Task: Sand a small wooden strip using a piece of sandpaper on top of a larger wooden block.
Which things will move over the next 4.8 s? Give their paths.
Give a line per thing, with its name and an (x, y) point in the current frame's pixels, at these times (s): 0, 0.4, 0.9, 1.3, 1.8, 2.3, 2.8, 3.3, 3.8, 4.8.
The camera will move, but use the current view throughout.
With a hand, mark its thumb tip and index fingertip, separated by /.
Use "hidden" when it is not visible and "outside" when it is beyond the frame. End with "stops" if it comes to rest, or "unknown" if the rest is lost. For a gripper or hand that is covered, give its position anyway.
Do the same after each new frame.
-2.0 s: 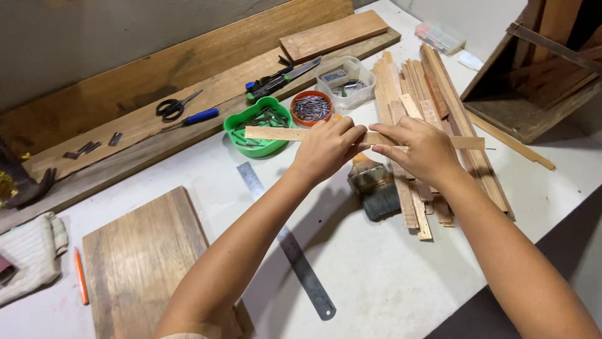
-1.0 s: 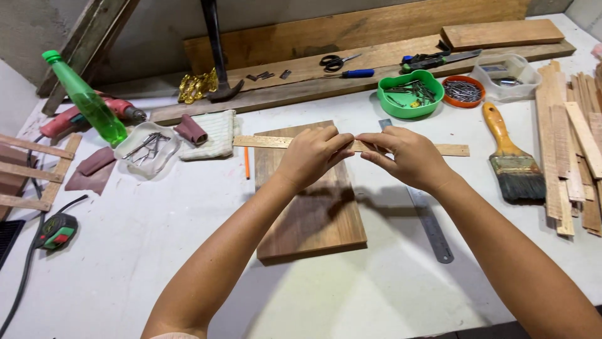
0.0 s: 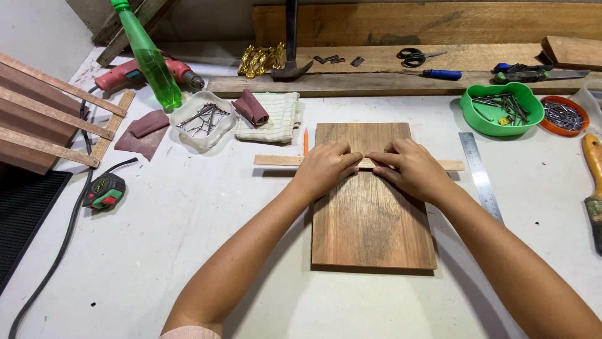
thin wooden strip: (363, 163) (371, 169) (373, 170) (367, 173) (370, 176) (370, 176) (370, 176) (370, 176) (370, 176) (369, 183)
folded maroon sandpaper: (251, 107) (251, 107) (251, 107) (251, 107) (251, 107) (251, 107) (246, 107) (285, 98) (362, 153) (357, 140)
left hand: (358, 172)/(359, 157) (367, 169)/(368, 160) (366, 169)/(372, 162) (358, 171)/(360, 162) (278, 146)/(279, 137) (224, 104)/(231, 85) (236, 115)/(238, 95) (272, 101)/(266, 90) (360, 157)/(354, 140) (357, 216)/(372, 206)
right hand: (375, 172)/(369, 156) (378, 181)/(375, 161) (375, 185)/(382, 166) (362, 181)/(366, 174) (286, 145)/(284, 132) (238, 108)/(245, 95) (240, 112)/(250, 100) (286, 99)/(283, 85) (376, 156)/(360, 139) (371, 148)/(360, 137)

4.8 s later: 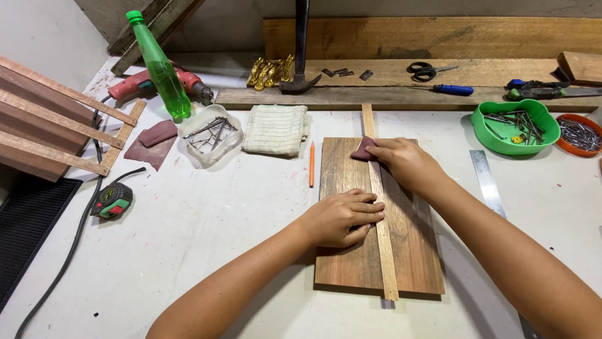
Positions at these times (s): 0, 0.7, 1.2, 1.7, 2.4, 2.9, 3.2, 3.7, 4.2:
thin wooden strip: (378, 193) (378, 194) (386, 237) (388, 226) (383, 218) (381, 217) (381, 217) (381, 208) (378, 210)
folded maroon sandpaper: (367, 150) (368, 154) (378, 136) (385, 161) (377, 161) (374, 152) (375, 147) (373, 160) (373, 119)
left hand: (366, 226)/(382, 217) (364, 212)/(378, 204) (378, 249)/(389, 241) (383, 209)/(397, 194) (389, 222)/(388, 196) (385, 217)/(383, 199) (384, 215)/(383, 200) (384, 212)/(380, 190) (386, 220)/(380, 186)
right hand: (381, 158)/(370, 147) (388, 164)/(373, 151) (394, 148)/(384, 133) (402, 171)/(391, 158) (396, 169)/(382, 158) (392, 160)/(379, 148) (391, 154)/(381, 143) (389, 169)/(378, 156) (389, 128)/(377, 117)

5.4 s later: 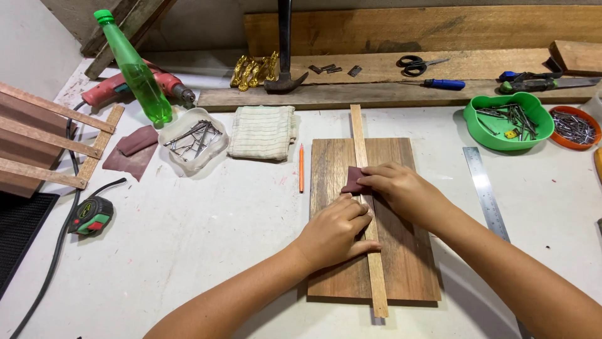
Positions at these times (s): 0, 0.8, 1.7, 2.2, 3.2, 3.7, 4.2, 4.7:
thin wooden strip: (367, 202) (366, 190) (366, 180) (363, 178) (363, 166) (360, 163) (361, 154) (363, 154)
folded maroon sandpaper: (357, 181) (359, 181) (359, 179) (355, 181) (356, 203) (354, 157) (354, 192) (377, 145)
left hand: (380, 251)/(368, 217) (377, 236)/(365, 223) (378, 252)/(369, 227) (375, 250)/(363, 245) (373, 256)/(361, 247) (373, 255)/(361, 250) (371, 250)/(360, 246) (378, 216)/(378, 213)
right hand: (374, 189)/(362, 179) (373, 190)/(363, 180) (373, 187)/(364, 179) (375, 192)/(360, 181) (373, 214)/(362, 203) (365, 167)/(358, 157) (369, 203)/(364, 192) (385, 159)/(380, 144)

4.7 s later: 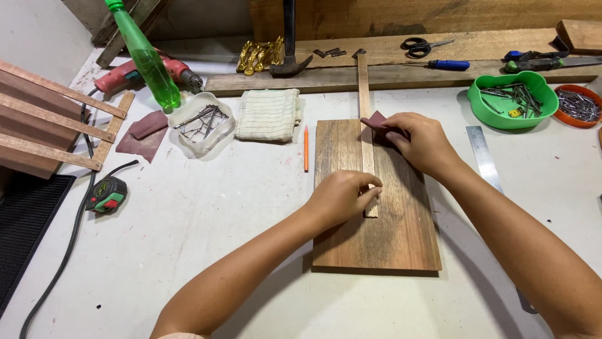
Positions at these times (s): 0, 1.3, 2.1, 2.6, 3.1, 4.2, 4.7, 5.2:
thin wooden strip: (366, 131) (377, 191) (378, 220) (374, 215) (373, 218) (371, 214) (371, 203) (368, 195)
folded maroon sandpaper: (379, 122) (386, 135) (374, 145) (362, 117) (357, 157) (359, 111) (358, 145) (359, 137)
left hand: (379, 190)/(379, 188) (373, 224)/(366, 218) (379, 221)/(381, 192) (375, 225)/(377, 197) (374, 225)/(377, 194) (383, 246)/(372, 200) (383, 235)/(372, 191) (381, 241)/(366, 189)
right hand: (387, 137)/(383, 122) (397, 148)/(393, 135) (389, 159)/(383, 142) (372, 121)/(369, 113) (372, 163)/(366, 154) (371, 118)/(368, 109) (373, 155)/(366, 143) (374, 147)/(369, 133)

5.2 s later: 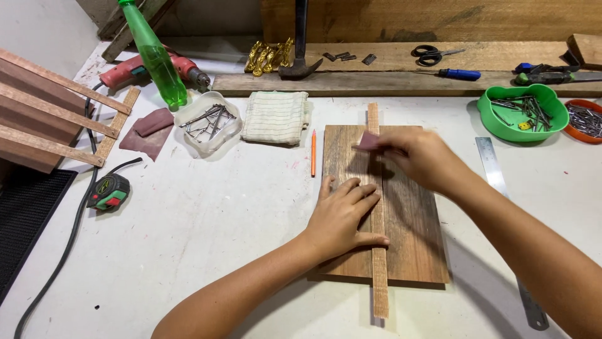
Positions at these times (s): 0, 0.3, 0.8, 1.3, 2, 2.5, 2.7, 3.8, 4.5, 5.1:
thin wooden strip: (377, 202) (376, 199) (377, 193) (376, 188) (375, 177) (376, 175) (376, 174) (375, 162) (374, 148) (377, 141)
folded maroon sandpaper: (370, 142) (364, 158) (367, 130) (367, 138) (367, 170) (367, 144) (368, 182) (366, 157) (366, 179) (368, 164)
left hand: (389, 249)/(375, 195) (388, 246)/(377, 204) (388, 263)/(374, 196) (389, 267)/(373, 203) (387, 264)/(378, 205) (387, 274)/(376, 202) (385, 268)/(376, 210) (387, 267)/(373, 207) (385, 241)/(377, 224) (379, 230)/(369, 228)
right hand: (385, 153)/(380, 139) (378, 169)/(373, 158) (385, 143)/(378, 129) (383, 146)/(375, 136) (384, 179)/(374, 167) (383, 155)/(376, 140) (385, 189)/(376, 175) (381, 168)/(373, 156) (385, 191)/(375, 179) (389, 178)/(379, 162)

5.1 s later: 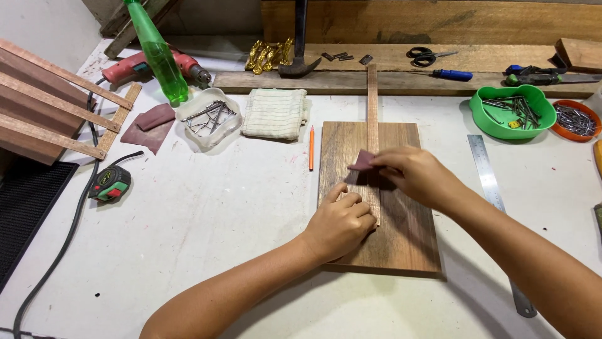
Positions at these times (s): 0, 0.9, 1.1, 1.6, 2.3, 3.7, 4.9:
folded maroon sandpaper: (364, 161) (365, 182) (365, 188) (360, 136) (358, 181) (219, 144) (234, 156)
left hand: (374, 225)/(365, 224) (369, 220)/(372, 214) (369, 221)/(371, 215) (368, 222)/(366, 218) (356, 201)/(346, 158) (220, 161)/(206, 141) (371, 164)/(374, 154)
right hand: (384, 175)/(374, 160) (382, 193)/(372, 178) (380, 198)/(371, 186) (371, 143)/(368, 133) (358, 189)/(350, 162) (227, 153)/(208, 133) (377, 182)/(375, 172)

